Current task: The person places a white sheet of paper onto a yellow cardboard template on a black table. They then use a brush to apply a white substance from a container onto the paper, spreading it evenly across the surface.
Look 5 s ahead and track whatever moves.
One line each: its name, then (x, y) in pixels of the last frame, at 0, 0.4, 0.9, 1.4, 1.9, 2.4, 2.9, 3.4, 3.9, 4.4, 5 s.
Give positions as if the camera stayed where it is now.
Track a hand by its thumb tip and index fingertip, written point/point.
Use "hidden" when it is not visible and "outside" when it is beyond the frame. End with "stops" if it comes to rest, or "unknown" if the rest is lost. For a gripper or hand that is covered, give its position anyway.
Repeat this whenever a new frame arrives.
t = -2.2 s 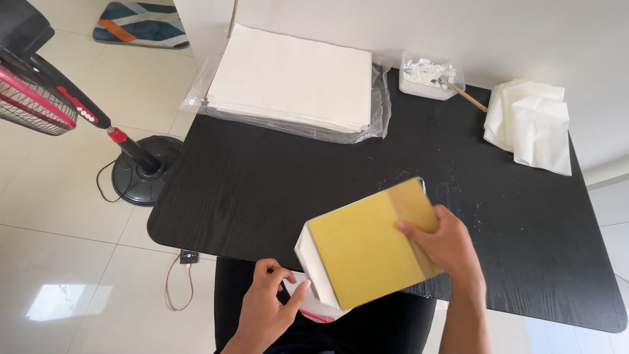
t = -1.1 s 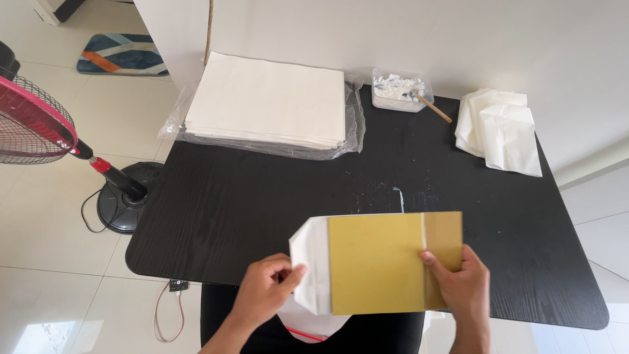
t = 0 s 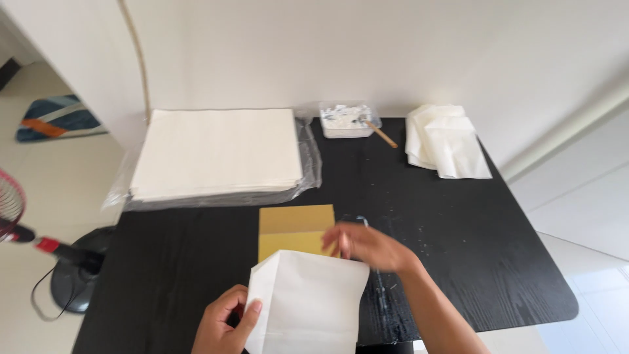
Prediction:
yellow cardboard template: (295, 239) (295, 239) (295, 239) (295, 239) (311, 279) (308, 307) (302, 268) (303, 248) (302, 247) (305, 248) (306, 241)
folded white paper bag: (307, 305) (422, 229) (462, 161) stops
white sheet of paper: (220, 149) (220, 149) (220, 149) (220, 149) (220, 149) (220, 149) (220, 149) (220, 149) (218, 148) (220, 195) (183, 298)
left hand: (259, 302)/(241, 323) (316, 284)/(309, 262) unknown
right hand: (340, 237)/(322, 243) (458, 225)/(457, 219) (476, 164)/(493, 163) (561, 133)/(563, 131) (328, 315)/(345, 286) (338, 313)/(347, 273) (311, 338)/(316, 305) (324, 315)/(319, 293) (323, 311)/(322, 295) (324, 306)/(323, 301) (343, 274)/(339, 263)

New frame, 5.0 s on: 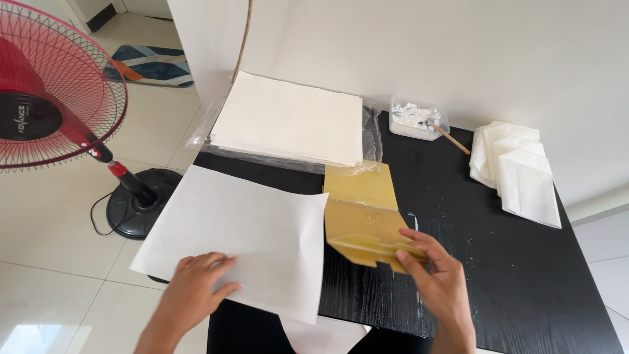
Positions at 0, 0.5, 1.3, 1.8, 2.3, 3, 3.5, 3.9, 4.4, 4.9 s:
yellow cardboard template: (366, 218) (371, 205) (352, 232) (351, 230) (353, 229) (347, 229) (347, 228) (348, 226) (346, 222) (344, 221)
white sheet of paper: (241, 241) (275, 259) (310, 255) (310, 251) (312, 251) (307, 251) (307, 251) (305, 252) stops
left hand: (238, 286)/(235, 260) (268, 298)/(276, 290) (302, 278)/(297, 245) (307, 274)/(302, 243) (309, 272)/(304, 244) (298, 266)/(304, 244) (298, 265)/(304, 244) (299, 264)/(305, 242) (296, 265)/(305, 239) (296, 267)/(309, 246)
right hand: (400, 255)/(395, 245) (417, 227)/(410, 218) (374, 286)/(374, 284) (373, 286)/(372, 278) (376, 285)/(375, 275) (366, 288)/(364, 282) (367, 287)/(366, 279) (367, 285)/(365, 281) (364, 278)/(361, 273) (363, 277)/(360, 274)

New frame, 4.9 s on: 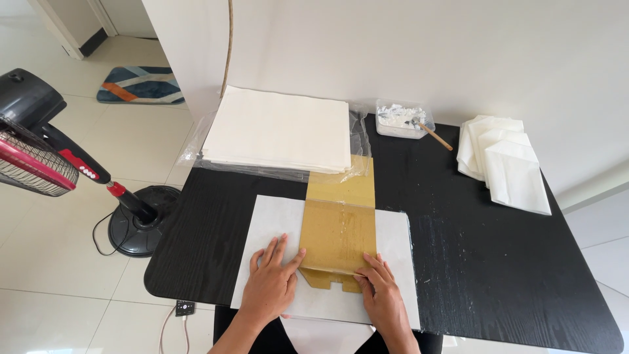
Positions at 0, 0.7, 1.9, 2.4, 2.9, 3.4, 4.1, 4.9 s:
yellow cardboard template: (339, 224) (338, 224) (339, 224) (341, 224) (350, 223) (357, 222) stops
white sheet of paper: (297, 256) (295, 256) (294, 258) (301, 257) (320, 257) (336, 263) stops
left hand: (293, 272)/(304, 251) (290, 270)/(287, 246) (259, 256)/(250, 233) (275, 220)/(291, 216) (304, 221)/(312, 216) (334, 253)/(323, 221) (334, 244)/(324, 218) (342, 251)/(328, 217)
right hand: (359, 278)/(356, 275) (357, 288)/(355, 279) (365, 284)/(357, 277) (351, 289)/(356, 278) (355, 286)/(359, 273) (354, 290)/(358, 274) (359, 290)/(355, 278) (358, 296)/(362, 270)

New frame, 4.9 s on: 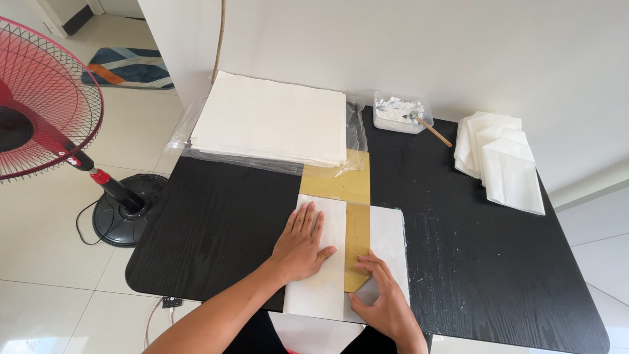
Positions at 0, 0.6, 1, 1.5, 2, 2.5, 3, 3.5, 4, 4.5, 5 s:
left hand: (335, 247)/(322, 213) (339, 258)/(323, 212) (344, 263)/(323, 219) (325, 302)/(302, 251) outside/(290, 304) (337, 285)/(332, 221) (335, 259)/(329, 219) (338, 251)/(334, 213) (338, 253)/(338, 213) (343, 232)/(339, 208) (350, 260)/(345, 214)
right hand: (351, 294)/(355, 268) (332, 263)/(354, 242) (332, 252)/(352, 242) (333, 251)/(353, 247) (334, 251)/(354, 246) (342, 257)/(354, 246) (358, 244)/(377, 206) (385, 223)/(387, 226) (366, 214)/(363, 230) (354, 221)/(351, 222) (356, 222)/(349, 216)

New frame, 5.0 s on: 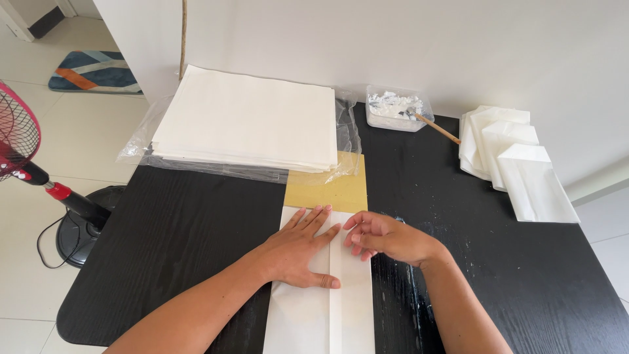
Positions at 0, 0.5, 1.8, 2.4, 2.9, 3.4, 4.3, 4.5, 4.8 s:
left hand: (347, 290)/(339, 229) (346, 290)/(337, 230) (338, 288)/(338, 222) (335, 247)/(332, 210) (336, 270)/(336, 219) (334, 270)/(336, 220) (379, 246)/(382, 231) stops
right hand: (352, 239)/(343, 231) (383, 219)/(378, 204) outside/(370, 303) outside/(372, 340) (410, 353)/(408, 343) (431, 341)/(443, 325) (432, 147)/(452, 126) (434, 134)/(441, 119) (447, 120)/(443, 116)

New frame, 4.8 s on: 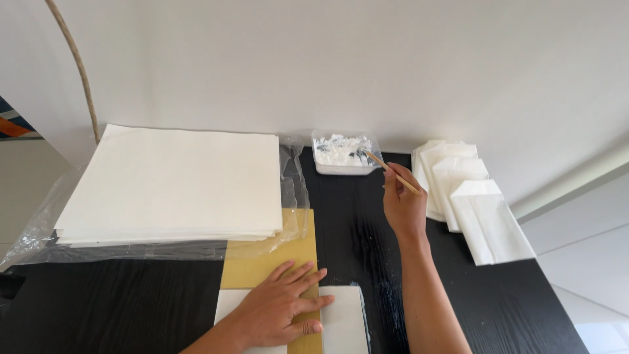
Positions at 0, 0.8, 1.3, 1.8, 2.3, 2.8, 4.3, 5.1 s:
wooden-handled brush: (391, 172) (360, 172) (368, 169) (439, 162) (422, 222) (405, 219) (423, 218) (433, 217)
left hand: (323, 325)/(334, 302) (322, 322)/(331, 301) (323, 322)/(331, 303) (324, 325)/(332, 298) (324, 336)/(329, 304) (326, 332)/(331, 302) (328, 324)/(334, 295) (329, 317)/(326, 274)
right hand: (391, 172)/(387, 165) (360, 173)/(357, 167) (367, 170)/(364, 164) (455, 153)/(443, 164) (424, 216)/(411, 219) (402, 222)/(390, 224) (415, 226)/(401, 223) (425, 222)/(413, 221)

